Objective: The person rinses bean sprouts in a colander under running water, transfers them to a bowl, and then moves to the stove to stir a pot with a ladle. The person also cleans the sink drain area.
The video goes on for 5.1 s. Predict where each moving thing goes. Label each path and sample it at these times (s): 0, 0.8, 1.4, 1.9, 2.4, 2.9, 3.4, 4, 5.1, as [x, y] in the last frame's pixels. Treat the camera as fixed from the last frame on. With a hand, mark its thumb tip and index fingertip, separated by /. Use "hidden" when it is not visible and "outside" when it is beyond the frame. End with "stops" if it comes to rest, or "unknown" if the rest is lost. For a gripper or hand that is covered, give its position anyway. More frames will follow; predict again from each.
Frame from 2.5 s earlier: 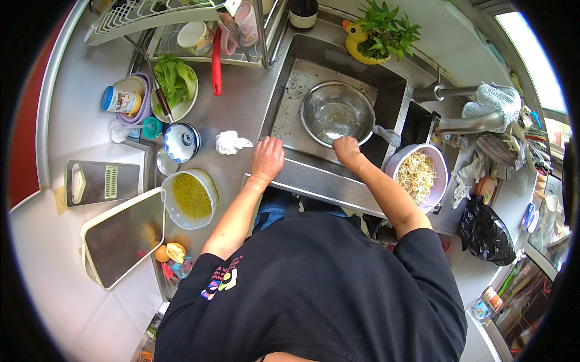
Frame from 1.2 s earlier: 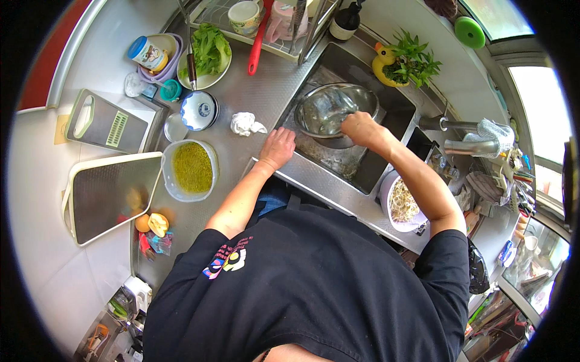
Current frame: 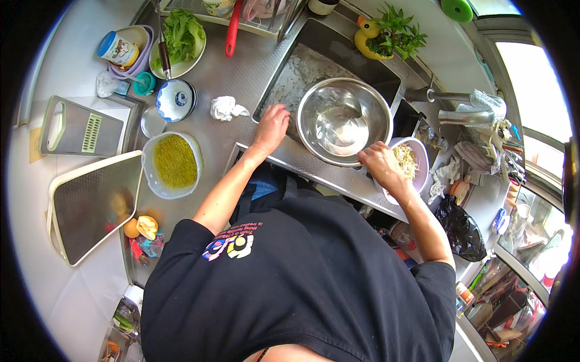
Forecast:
large stainless steel bowl: [343, 121] [340, 112] [350, 92] [351, 87] [362, 95] [350, 94] [354, 98] [358, 90] [281, 107]
steel faucet spout: [466, 118] [466, 118] [466, 118] [438, 92] [416, 88] [476, 103] [476, 103] [476, 103] [422, 90]
left hand: [287, 118]/[288, 113] [271, 115]/[276, 110] [305, 97]/[317, 101] [318, 74]/[327, 77] [338, 77]/[344, 81] [357, 109]/[349, 102] [363, 135]/[358, 123] [343, 56]/[347, 67] [231, 95]/[245, 92]
right hand: [365, 161]/[364, 160] [359, 140]/[357, 127] [369, 118]/[365, 108] [453, 87]/[448, 82] [433, 69]/[427, 65] [390, 101]/[395, 95] [363, 131]/[363, 123] [374, 114]/[393, 98] [446, 73]/[440, 69]

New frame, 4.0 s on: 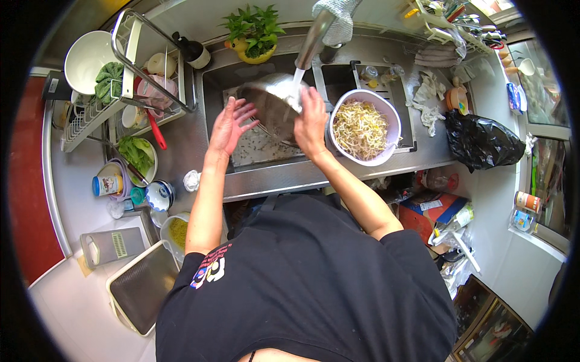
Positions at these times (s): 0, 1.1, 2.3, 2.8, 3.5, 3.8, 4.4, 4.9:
large stainless steel bowl: [271, 109] [219, 169] [67, 58] [106, 44] [127, 34] [141, 31] [113, 32] [122, 35]
steel faucet spout: [314, 40] [345, 52] [364, 29] stops
left hand: [231, 99]/[248, 100] [179, 185]/[191, 175] [152, 177]/[157, 168] [167, 194]/[171, 188] [220, 237]/[223, 231] [226, 254]/[228, 248] [221, 264]/[223, 259] [223, 270]/[225, 266]
right hand: [302, 115]/[304, 90] [348, 19]/[344, 20] outside outside outside/[183, 6] [192, 11]/[189, 16] outside outside

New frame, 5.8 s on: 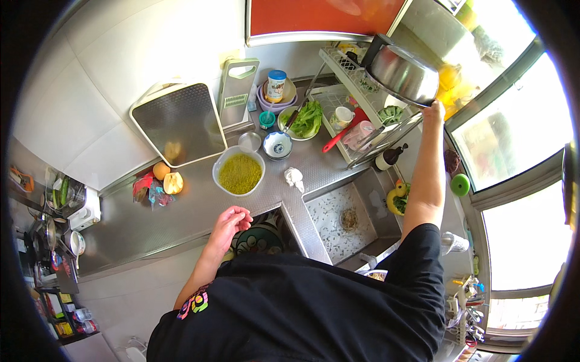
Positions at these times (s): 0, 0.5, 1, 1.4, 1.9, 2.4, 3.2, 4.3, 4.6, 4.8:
large stainless steel bowl: [403, 76] [384, 75] [407, 81] hidden hidden hidden hidden hidden hidden hidden
white plastic ladle: hidden hidden [77, 264] [77, 264] [77, 264] [77, 264] [83, 247] [31, 249] [33, 254] [33, 258]
right hand: [436, 96]/[432, 92] [420, 94]/[419, 99] [406, 135]/[412, 133] [227, 246]/[225, 244] [126, 308]/[127, 305] [85, 319]/[88, 319] [94, 262]/[97, 265] [39, 256]/[36, 251] [40, 264]/[37, 258] [39, 266]/[36, 260]

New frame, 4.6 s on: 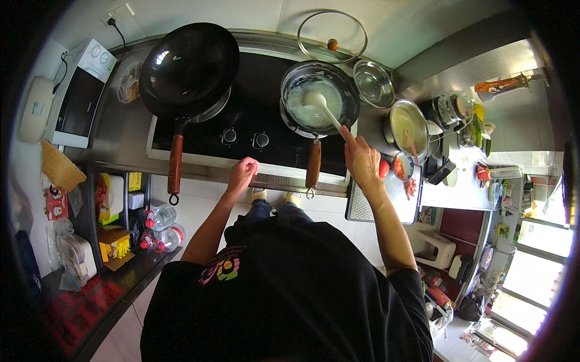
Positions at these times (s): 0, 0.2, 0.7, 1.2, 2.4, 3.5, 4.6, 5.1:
white plastic ladle: [324, 109] [332, 120] [315, 97] [337, 95] [344, 114] [344, 92] [330, 107] [350, 93]
left hand: [257, 163]/[257, 164] [256, 165]/[257, 166] [255, 163]/[257, 165] [258, 154]/[253, 150] [255, 167]/[260, 164] [250, 184]/[254, 181] [253, 185]/[257, 183] [302, 152]/[313, 157]
right hand: [349, 146]/[344, 128] [359, 154]/[353, 136] [335, 132]/[331, 115] [360, 136]/[355, 119] [369, 152]/[365, 135] [359, 130]/[358, 114] [349, 140]/[345, 122] [363, 141]/[363, 122]

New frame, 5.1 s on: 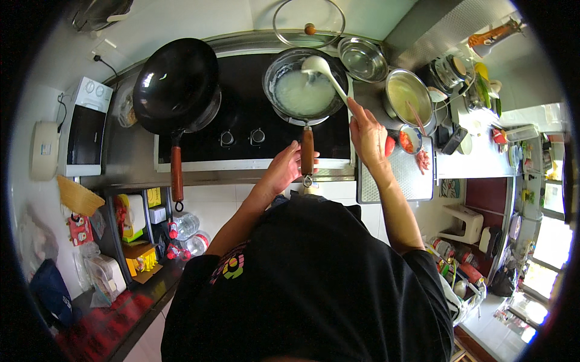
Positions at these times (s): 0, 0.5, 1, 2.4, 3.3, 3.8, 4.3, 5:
white plastic ladle: [327, 75] [318, 82] [388, 146] [491, 160] [499, 148] [498, 151] [496, 147] [493, 145]
dark saucepan with wooden handle: [304, 84] [317, 78] [385, 123] [498, 154] [504, 159] [502, 153] stops
small white bowl: [464, 144] [464, 144] [464, 144] [477, 144] [488, 148] stops
left hand: [294, 143]/[308, 146] [303, 148]/[303, 146] [345, 198]/[349, 195] [483, 202]/[480, 198] [496, 197]/[494, 194] [496, 191]/[494, 189] [498, 189]/[495, 187] [502, 187]/[499, 186]
right hand: [354, 120]/[349, 101] [336, 126]/[337, 109] [416, 200]/[423, 184] [476, 150]/[471, 153] [502, 173]/[505, 164] [505, 171]/[508, 163] [504, 165]/[506, 157] [498, 159]/[500, 151]

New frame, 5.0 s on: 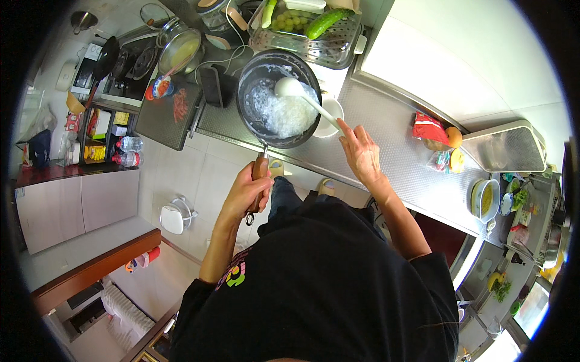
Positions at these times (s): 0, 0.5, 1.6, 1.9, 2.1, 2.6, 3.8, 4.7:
white plastic ladle: [306, 100] [332, 125] [319, 126] [338, 129] [334, 98] [324, 97] [325, 120] [336, 123]
dark saucepan with wooden handle: [278, 99] [290, 98] [302, 97] [304, 96] [303, 95] [299, 94] [301, 99] [297, 95]
left hand: [273, 180]/[268, 176] [284, 180]/[277, 176] [291, 181]/[283, 177] [288, 182]/[280, 177] [287, 182]/[279, 176] [284, 182]/[276, 175] [288, 185]/[281, 180] [282, 186]/[275, 181]
right hand: [344, 141]/[340, 121] [364, 162]/[363, 146] [347, 166]/[346, 148] [367, 166]/[366, 149] [358, 148]/[360, 130] [349, 153]/[350, 135] [352, 158]/[352, 139] [363, 166]/[363, 148]

